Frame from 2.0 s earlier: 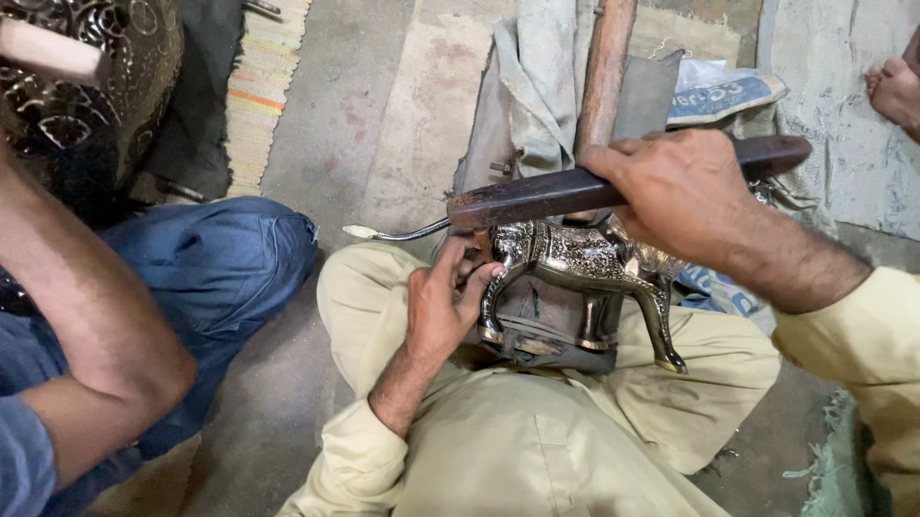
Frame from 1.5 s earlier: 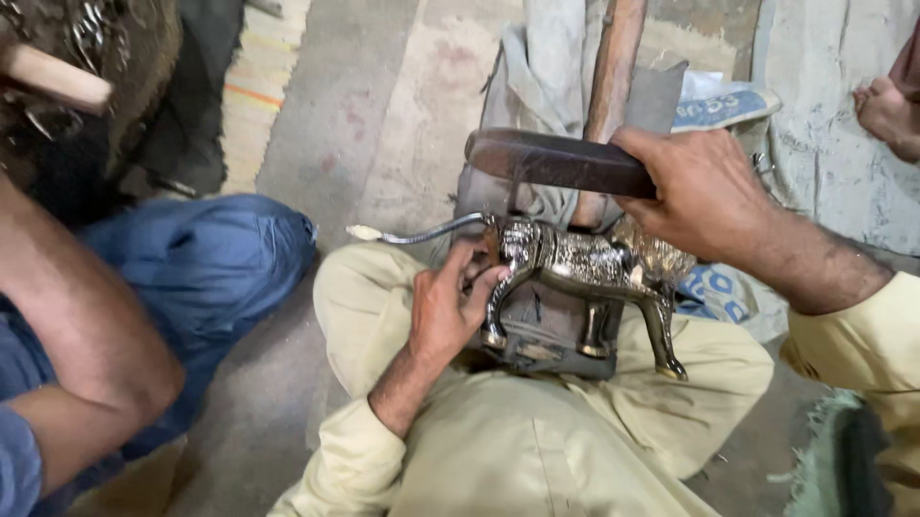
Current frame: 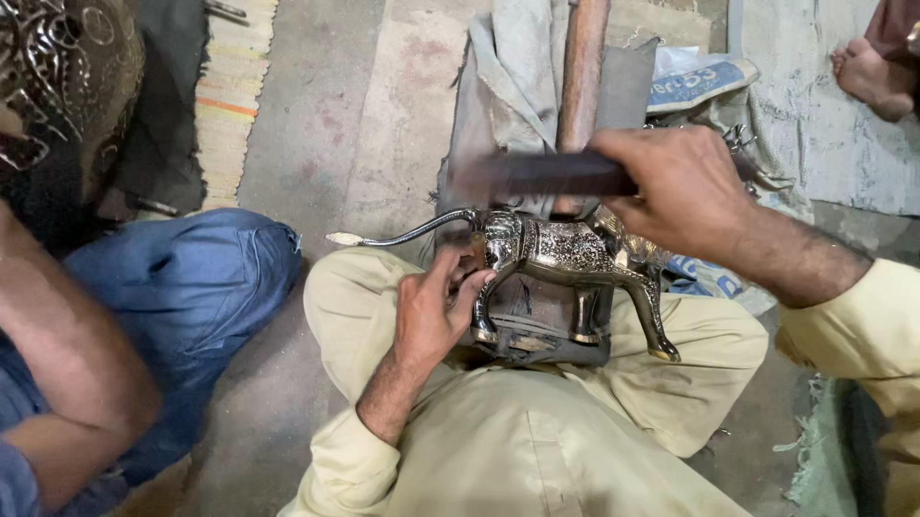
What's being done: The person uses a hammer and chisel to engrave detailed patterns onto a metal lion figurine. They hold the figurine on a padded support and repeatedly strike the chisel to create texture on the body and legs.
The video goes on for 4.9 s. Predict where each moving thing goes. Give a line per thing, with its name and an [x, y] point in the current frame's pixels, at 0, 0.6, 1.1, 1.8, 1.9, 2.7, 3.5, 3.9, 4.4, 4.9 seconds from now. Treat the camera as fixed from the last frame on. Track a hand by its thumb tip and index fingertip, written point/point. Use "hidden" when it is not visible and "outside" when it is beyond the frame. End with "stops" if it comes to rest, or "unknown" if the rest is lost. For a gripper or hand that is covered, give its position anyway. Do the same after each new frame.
dark wooden mallet stick: [597, 174] [639, 175] [607, 168] [637, 182] [617, 182] [643, 185] [618, 188] [603, 169] [610, 167] [600, 182]
right hand: [617, 183]/[598, 162] [634, 189]/[618, 162] [624, 181]/[622, 156] [627, 197]/[612, 172] [621, 192]/[613, 175] [632, 197]/[623, 178] [632, 196]/[619, 180] [607, 195]/[611, 171] [618, 190]/[616, 161] [614, 195]/[607, 171]

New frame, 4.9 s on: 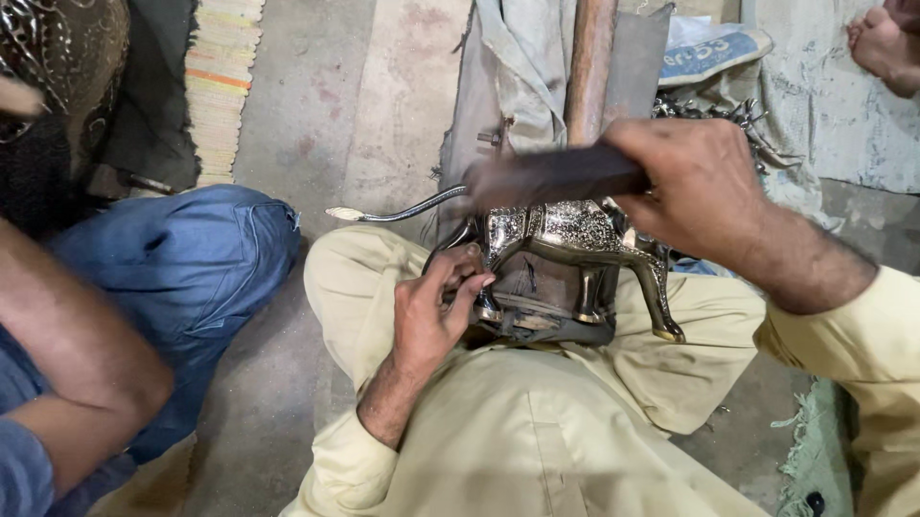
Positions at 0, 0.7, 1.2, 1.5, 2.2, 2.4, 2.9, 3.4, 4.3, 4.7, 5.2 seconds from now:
dark wooden mallet stick: [604, 171] [625, 187] [624, 144] [648, 180] [630, 218] [657, 217] [668, 176] [678, 187] [668, 187] [680, 179] [674, 171]
small chisel: [473, 261] [477, 262] [471, 255] [433, 244] [493, 217] [495, 218] [502, 216] [500, 210] [496, 212] [497, 217] [491, 212]
left hand: [483, 277]/[471, 251] [487, 276]/[471, 247] [483, 276]/[468, 245] [453, 259]/[435, 240] [499, 236]/[501, 199] [498, 239]/[503, 207] [495, 231]/[504, 194] [498, 228]/[505, 198] [498, 237]/[499, 197] [496, 238]/[499, 202] [498, 232]/[493, 202]
right hand: [618, 184]/[611, 159] [631, 198]/[612, 174] [625, 177]/[631, 152] [647, 207]/[634, 174] [622, 261]/[632, 237] [644, 242]/[652, 209] [664, 194]/[663, 153] [666, 204]/[655, 166] [661, 209]/[653, 165] [669, 194]/[654, 159] [663, 182]/[644, 151]

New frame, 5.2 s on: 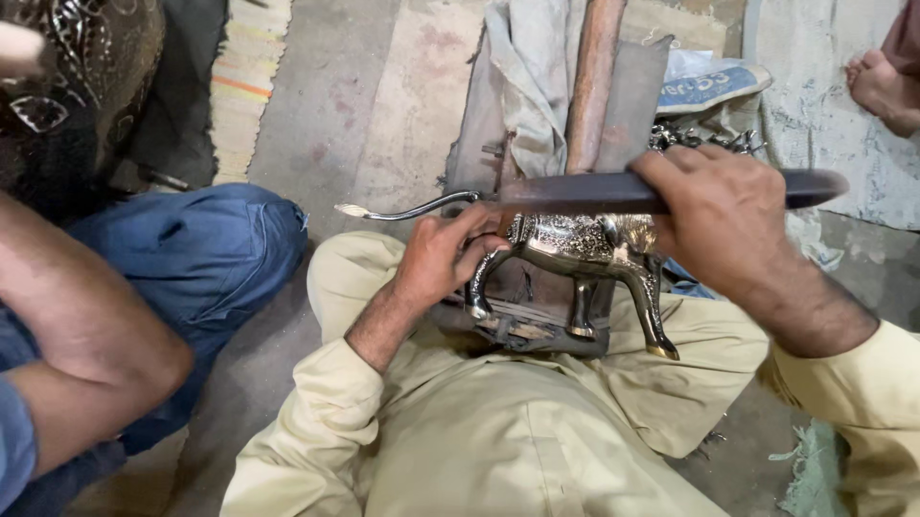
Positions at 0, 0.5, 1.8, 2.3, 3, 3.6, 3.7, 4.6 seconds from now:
dark wooden mallet stick: [673, 192] [674, 194] [668, 173] [655, 166] [665, 153] [652, 153] [628, 144] [644, 159]
small chisel: [497, 224] [503, 223] [498, 209] [502, 208] [492, 200] stops
left hand: [502, 244]/[499, 215] [501, 243]/[500, 210] [499, 228]/[491, 198] [500, 227]/[495, 195] [498, 225]/[490, 190] [497, 219]/[487, 190] stops
right hand: [663, 203]/[644, 172] [665, 212]/[653, 174] [651, 186]/[632, 152] [647, 190]/[631, 140] [653, 169]/[634, 140] [644, 175]/[626, 135] [634, 160]/[631, 129] [641, 179]/[634, 147]

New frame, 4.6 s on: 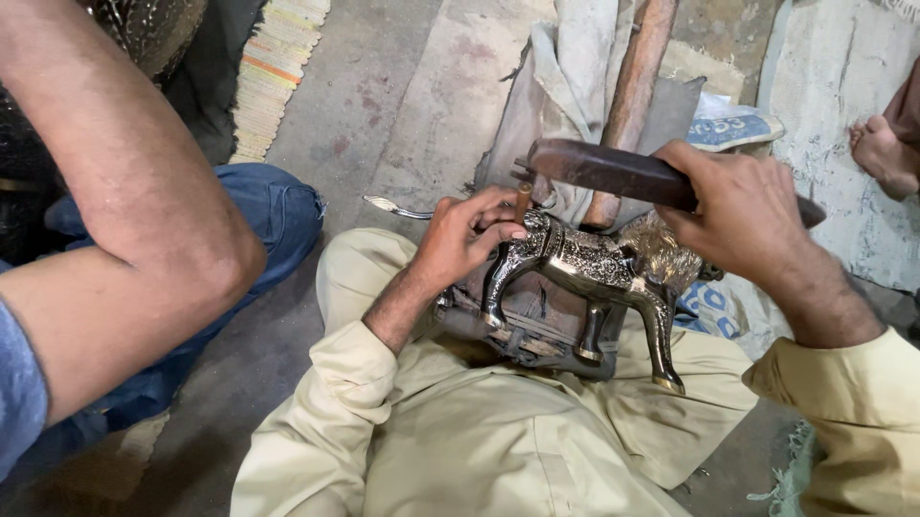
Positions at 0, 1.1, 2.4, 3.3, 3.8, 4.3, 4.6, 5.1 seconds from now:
dark wooden mallet stick: [673, 185] [679, 176] [697, 159] [683, 194] [690, 169] [701, 212] [687, 244] [673, 224]
small chisel: [520, 205] [525, 205] [538, 207] [538, 209] [536, 210] [487, 189] [478, 204] [519, 182]
left hand: [515, 229]/[515, 195] [517, 227]/[515, 195] [523, 223]/[535, 188] [520, 220]/[538, 186] [518, 226]/[536, 189] [500, 211]/[490, 183] [499, 224]/[483, 205] [522, 213]/[519, 178]
right hand: [668, 204]/[664, 173] [668, 197]/[657, 162] [683, 178]/[696, 151] [672, 202]/[677, 173] [674, 195]/[697, 167] [692, 231]/[691, 198] [666, 283]/[675, 258] [659, 256]/[674, 228]

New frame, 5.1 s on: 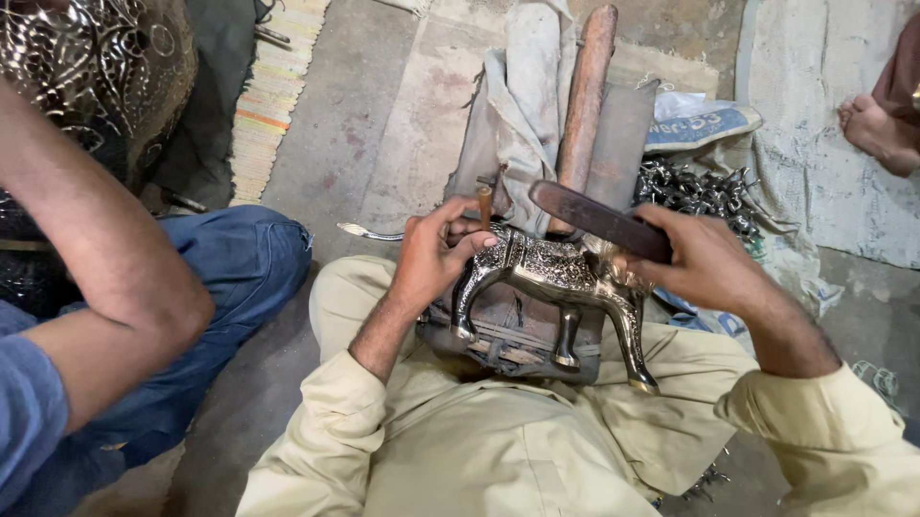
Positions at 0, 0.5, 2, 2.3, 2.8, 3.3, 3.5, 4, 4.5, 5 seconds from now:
dark wooden mallet stick: [632, 237] [620, 164] [609, 170] [613, 159] [622, 170] [628, 168] [633, 174] [588, 173] [583, 113] [577, 103]
small chisel: [484, 210] [478, 213] [474, 223] [473, 219] [477, 217] [480, 217] [476, 213] [447, 234] stops
left hand: [490, 238]/[484, 206] [483, 236]/[477, 208] [479, 242]/[474, 211] [481, 241]/[470, 212] [483, 243]/[473, 213] [484, 238]/[474, 208] [481, 238]/[467, 207] [468, 239]/[445, 231] [471, 236]/[445, 234] [472, 231]/[446, 222]
right hand: [623, 267]/[635, 241] [611, 179]/[590, 147] [605, 185]/[595, 151] [608, 171]/[585, 147] [617, 190]/[601, 167] [616, 186]/[601, 155] [623, 187]/[599, 161] [585, 195]/[563, 156] [538, 133]/[514, 123] [534, 127]/[501, 114]

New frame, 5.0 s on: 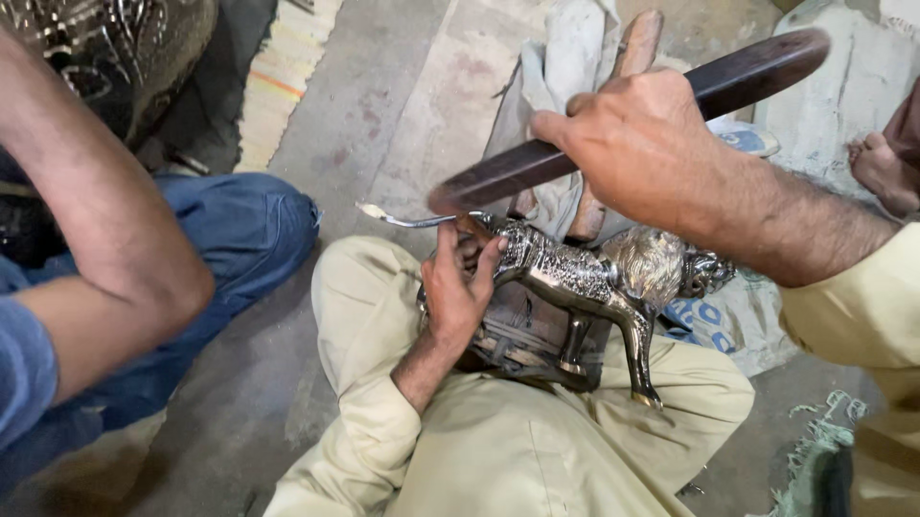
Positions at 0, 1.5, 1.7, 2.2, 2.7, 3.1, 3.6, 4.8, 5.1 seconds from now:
dark wooden mallet stick: [632, 121] [584, 129] [572, 125] [583, 125] [561, 120] [616, 189] [672, 268] [695, 252] [701, 250]
small chisel: [473, 228] [463, 235] [464, 235] [466, 228] [468, 231] [453, 221] [557, 233] [564, 243] [565, 234]
metal lion figurine: [571, 277] [571, 277] [571, 277] [571, 277] [571, 277] [571, 277] [590, 276] stops
left hand: [497, 235]/[471, 223] [488, 240]/[465, 234] [488, 241]/[464, 233] [491, 241]/[467, 239] [496, 239]/[466, 235] [476, 235]/[461, 211] [543, 255]/[560, 216] stops
right hand: [582, 139]/[550, 121] [567, 147]/[534, 128] [553, 143]/[522, 127] [564, 146]/[539, 136] [560, 140]/[537, 113] [615, 217]/[611, 192] [657, 307]/[665, 281] [686, 286]/[706, 260] [698, 281]/[709, 243]

